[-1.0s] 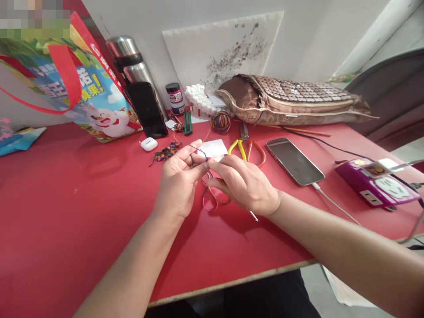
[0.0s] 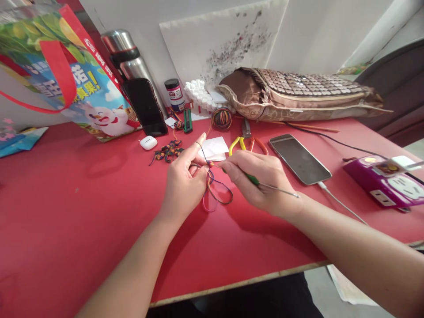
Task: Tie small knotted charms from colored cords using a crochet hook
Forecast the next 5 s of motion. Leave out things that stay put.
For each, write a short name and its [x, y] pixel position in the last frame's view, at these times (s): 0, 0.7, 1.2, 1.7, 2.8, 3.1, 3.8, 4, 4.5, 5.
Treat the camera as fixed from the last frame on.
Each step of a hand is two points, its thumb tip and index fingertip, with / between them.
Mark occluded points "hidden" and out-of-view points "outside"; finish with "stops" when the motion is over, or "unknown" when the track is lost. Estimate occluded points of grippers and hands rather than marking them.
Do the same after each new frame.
green-handled crochet hook: [251, 179] [248, 164] [241, 152] [246, 156] [240, 171] [244, 160] [249, 155] [249, 154] [253, 153] [260, 151]
multicolored knotted cord with loops: [210, 170] [220, 179] [217, 162] [218, 165] [215, 161] [214, 164] [207, 163] [208, 163] [206, 163] [207, 168]
left hand: [205, 169]/[208, 135] [229, 172]/[224, 140] [222, 161]/[216, 139] [223, 161]/[215, 136] [220, 158]/[207, 137] [217, 158]/[208, 137] [212, 157]/[199, 134] [212, 157]/[199, 134] [210, 156]/[198, 130] [209, 162]/[207, 135]
right hand: [226, 166]/[232, 182] [230, 149]/[233, 169] [232, 134]/[226, 151] [234, 140]/[226, 154] [221, 165]/[215, 159] [232, 154]/[220, 154] [238, 145]/[225, 148] [238, 144]/[225, 149] [242, 141]/[231, 150] [248, 137]/[238, 153]

